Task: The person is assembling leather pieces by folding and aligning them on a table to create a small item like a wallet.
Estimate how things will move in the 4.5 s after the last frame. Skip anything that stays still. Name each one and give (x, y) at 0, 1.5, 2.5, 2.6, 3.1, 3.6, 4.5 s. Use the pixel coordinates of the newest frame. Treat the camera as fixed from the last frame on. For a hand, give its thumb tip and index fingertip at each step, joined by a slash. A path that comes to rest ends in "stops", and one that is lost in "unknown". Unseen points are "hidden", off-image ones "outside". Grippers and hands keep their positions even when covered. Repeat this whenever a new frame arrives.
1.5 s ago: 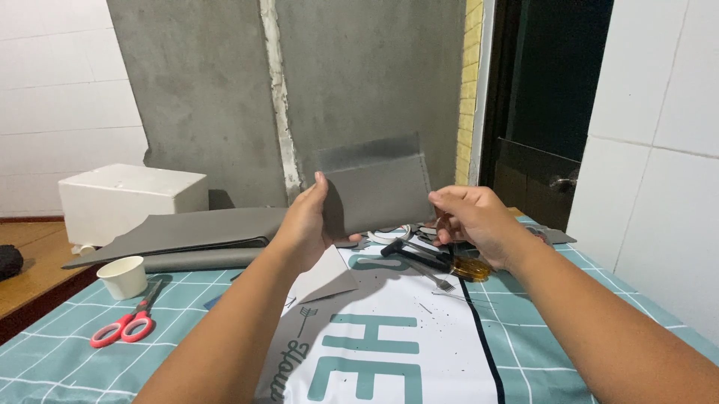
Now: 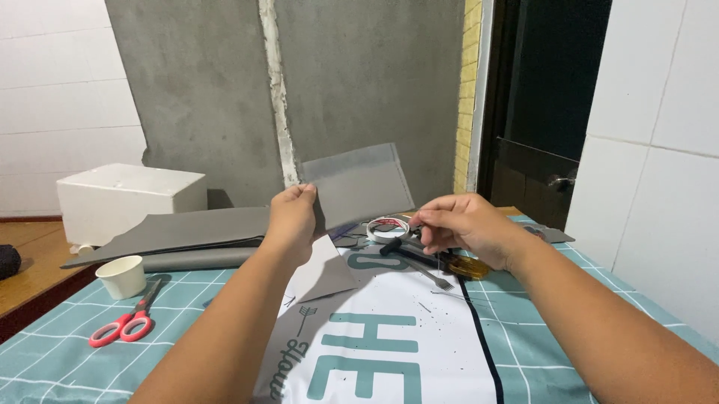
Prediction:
gray folded leather wallet piece: (355, 186) (400, 184) (398, 185) (399, 186) (399, 186) (388, 203) (406, 201)
left hand: (311, 189)/(324, 191) (351, 199)/(360, 192) (355, 227)/(352, 196) (355, 225)/(351, 195) (355, 227)/(353, 200) (356, 211)/(359, 208) (318, 187)/(314, 220)
right hand: (419, 215)/(413, 224) (452, 183)/(446, 183) (456, 183)/(448, 183) (457, 183)/(448, 183) (457, 185)/(449, 182) (442, 199)/(432, 193) (448, 188)/(447, 181)

